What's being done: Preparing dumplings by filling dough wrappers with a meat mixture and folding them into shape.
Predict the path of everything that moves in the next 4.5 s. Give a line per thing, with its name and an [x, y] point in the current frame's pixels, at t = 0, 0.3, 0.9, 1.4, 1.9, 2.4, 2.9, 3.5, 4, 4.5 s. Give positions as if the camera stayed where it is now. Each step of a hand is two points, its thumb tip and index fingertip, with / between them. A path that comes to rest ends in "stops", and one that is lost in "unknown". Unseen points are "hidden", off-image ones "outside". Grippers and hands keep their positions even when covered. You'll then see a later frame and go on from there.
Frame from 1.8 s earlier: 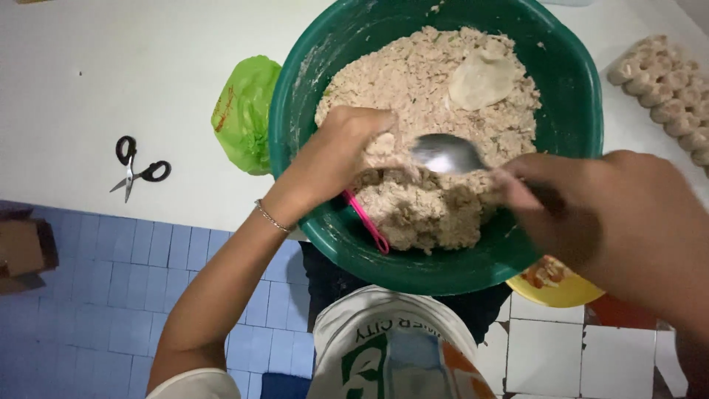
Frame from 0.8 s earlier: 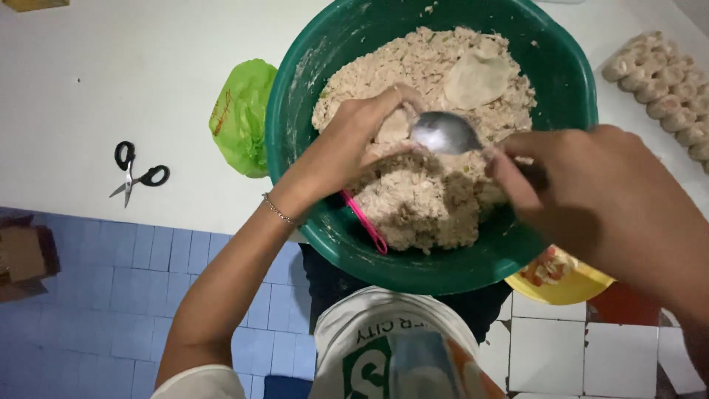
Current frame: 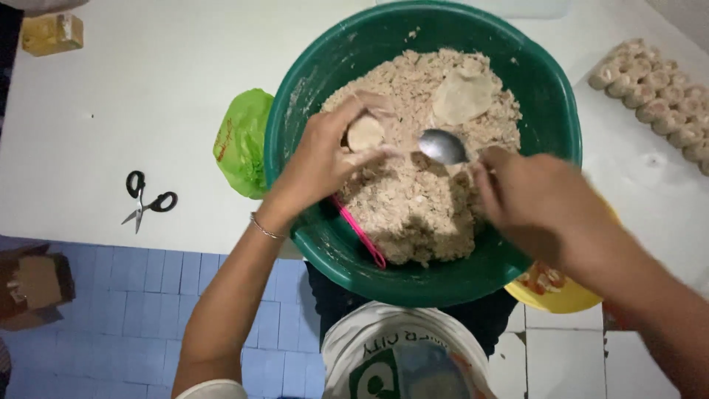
metal spoon: [449, 150] [419, 155] [437, 164] [437, 164] [404, 148] [396, 80] [401, 144] [423, 188] [429, 175] [397, 181]
filled dumpling: [366, 134] [363, 144] [411, 174] [445, 140] [304, 147] [314, 154] [306, 141] [371, 191] [374, 173] [367, 183]
left hand: [397, 156]/[389, 123] [417, 166]/[401, 146] [377, 194]/[385, 94] [367, 148]/[370, 114] [341, 146]/[322, 138] [314, 143]/[316, 146] [337, 149]/[314, 144] [405, 211]/[399, 195] [379, 181]/[400, 159] [401, 185]/[400, 166]
right hand: [475, 178]/[482, 195] [447, 184]/[467, 161] [397, 202]/[404, 160] [437, 167]/[439, 119] [433, 156]/[438, 156] [432, 118]/[423, 90] [431, 165]/[425, 169] [471, 197]/[491, 218] [478, 208]/[485, 206] [450, 202]/[456, 212]

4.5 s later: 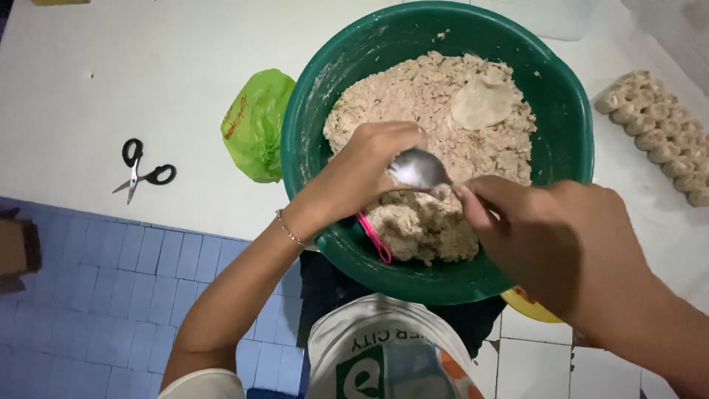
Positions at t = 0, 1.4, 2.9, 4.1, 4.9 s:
metal spoon: [427, 173] [460, 166] [427, 169] stops
filled dumpling: [394, 172] [385, 136] [574, 192] outside outside
left hand: [428, 178]/[431, 159] [413, 161]/[412, 115] [418, 162]/[422, 134] [372, 171]/[368, 169] [404, 176]/[401, 160]
right hand: [479, 200]/[481, 211] [489, 187]/[511, 213] [566, 213]/[587, 173] outside [512, 94]/[511, 96]

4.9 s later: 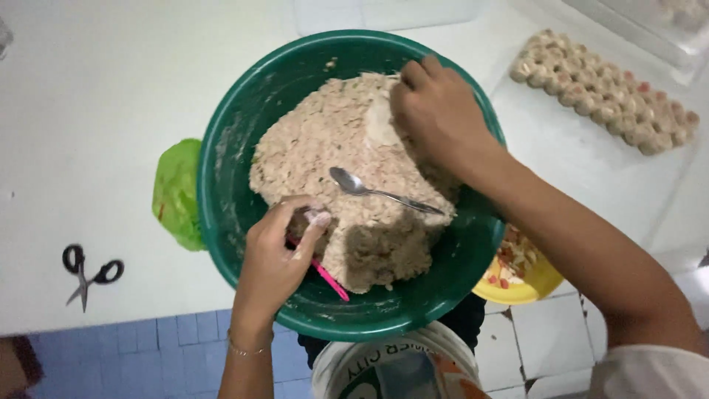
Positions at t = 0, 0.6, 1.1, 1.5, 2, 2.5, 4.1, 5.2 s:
metal spoon: [371, 192] [371, 192] [363, 182] [363, 187] [428, 86] [429, 122] [395, 197] [402, 121]
round dough wrapper: [382, 120] [310, 213] [307, 198] [306, 212] [297, 203] [295, 218] [357, 200] [353, 184]
left hand: [324, 220]/[320, 202] [254, 202]/[320, 190] [306, 206]/[303, 190] [291, 209]/[306, 184] [274, 199]/[297, 179] [279, 213]/[283, 184] [338, 229]/[329, 200] [368, 224]/[343, 200]
right hand: [414, 100]/[413, 103] [329, 252]/[316, 229] [385, 192]/[387, 184] [394, 209]/[389, 194] [460, 110]/[472, 111] [482, 148]/[449, 123] [415, 207]/[434, 225] [376, 200]/[399, 200]

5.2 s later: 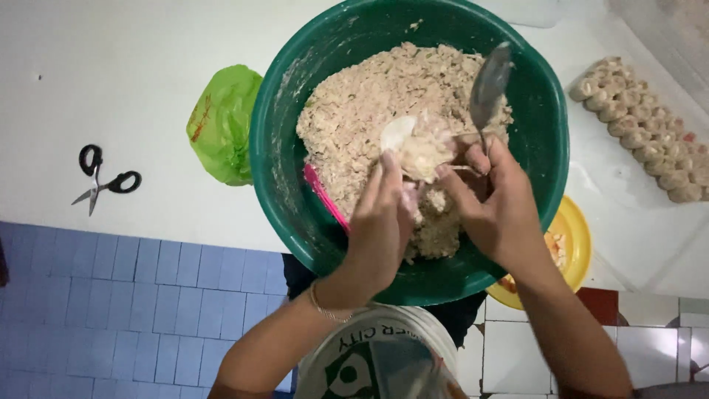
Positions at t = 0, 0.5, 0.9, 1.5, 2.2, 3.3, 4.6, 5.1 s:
metal spoon: [487, 98] [521, 117] [477, 144] [424, 163] [432, 165] [426, 162] [438, 170] [439, 156]
round dough wrapper: [419, 149] [439, 216] [389, 133] [385, 157] [386, 161] [364, 143] [378, 151] [376, 149]
left hand: [425, 191]/[404, 163] [477, 244]/[461, 176] [408, 148]/[411, 116] [423, 168]/[415, 154] [387, 152]/[415, 154] [389, 172]/[383, 145] [366, 168]/[398, 144] [375, 166]/[397, 135]
right hand: [441, 169]/[468, 173] [458, 217]/[500, 205] [511, 189]/[498, 220] [465, 194]/[465, 204] [465, 190]/[464, 215] [460, 193]/[458, 184] [484, 210]/[492, 212] [475, 186]/[480, 202]

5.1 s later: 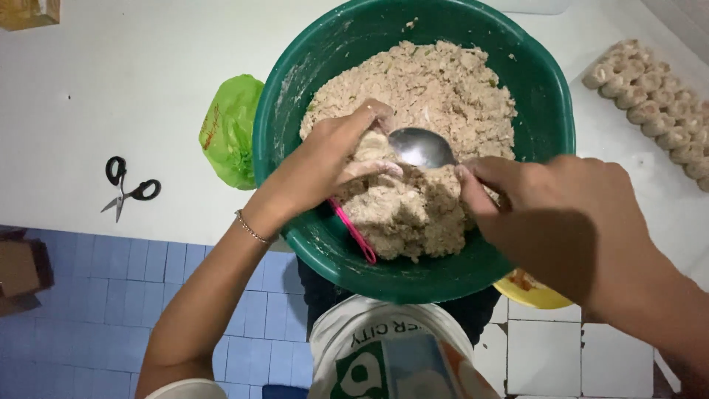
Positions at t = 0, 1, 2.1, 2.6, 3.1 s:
metal spoon: [430, 151] [406, 166] [397, 163] [414, 168] [408, 172]
round dough wrapper: [371, 147] [376, 166] [371, 161] [359, 166] [383, 158]
left hand: [372, 164]/[390, 133] [413, 186]/[408, 162] [415, 178]/[407, 155] [407, 197]/[393, 164] [387, 184]/[404, 135]
right hand: [469, 180]/[477, 195] [449, 188]/[465, 221] [448, 182]/[463, 217] [441, 192]/[448, 170] [391, 196]/[401, 137]

